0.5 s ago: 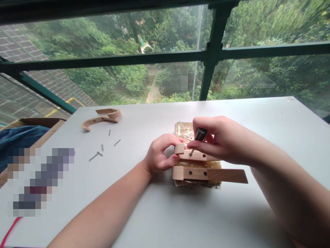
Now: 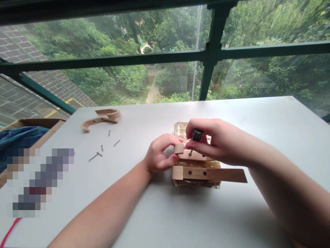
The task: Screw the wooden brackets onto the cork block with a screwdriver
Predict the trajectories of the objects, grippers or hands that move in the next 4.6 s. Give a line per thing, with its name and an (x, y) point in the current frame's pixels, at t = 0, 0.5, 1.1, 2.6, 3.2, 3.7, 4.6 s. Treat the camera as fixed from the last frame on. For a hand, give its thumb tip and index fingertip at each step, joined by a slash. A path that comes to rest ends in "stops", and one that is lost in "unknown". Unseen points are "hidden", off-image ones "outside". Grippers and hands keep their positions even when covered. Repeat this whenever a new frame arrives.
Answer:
black-handled screwdriver: (196, 137) (197, 140) (195, 139) (199, 142) (188, 137) (184, 146) (180, 141)
curved wooden bracket: (195, 155) (191, 155) (195, 156) (190, 156) (192, 155) (188, 156) (187, 156)
right hand: (190, 147)/(195, 144) (199, 154)/(187, 145) (204, 145)/(187, 140) (191, 154)/(193, 154) (196, 144)/(196, 148) (195, 153)/(199, 153) (190, 150)/(190, 146)

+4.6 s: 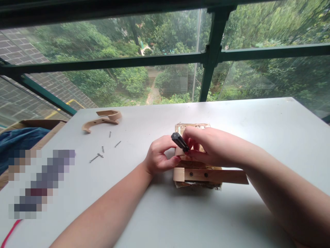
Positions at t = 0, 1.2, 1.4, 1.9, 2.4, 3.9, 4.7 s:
black-handled screwdriver: (181, 143) (194, 142) (201, 146) (197, 142) (200, 142) (200, 154) (198, 146)
curved wooden bracket: (188, 157) (190, 156) (190, 158) (191, 167) (205, 170) stops
left hand: (183, 159)/(184, 151) (181, 160)/(183, 152) (183, 159)/(182, 152) (184, 159)/(185, 152) (220, 155)/(203, 139) (213, 166)/(201, 143) (210, 162)/(201, 146)
right hand: (190, 152)/(191, 147) (191, 159)/(194, 158) (191, 161)/(195, 158) (194, 159)/(200, 159) (190, 161)/(189, 150) (210, 160)/(209, 143) (200, 152)/(200, 134)

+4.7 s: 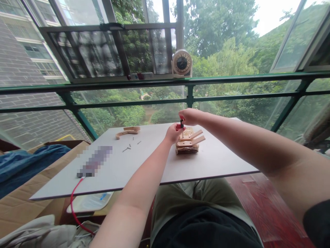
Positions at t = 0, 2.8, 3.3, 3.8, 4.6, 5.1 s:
black-handled screwdriver: (182, 124) (183, 131) (182, 132) (183, 132) stops
left hand: (186, 128)/(184, 127) (179, 138)/(178, 136) stops
right hand: (182, 123)/(182, 120) (182, 131)/(184, 129) (181, 133)/(183, 131) (180, 132)/(181, 129) (185, 128)/(186, 124) unknown

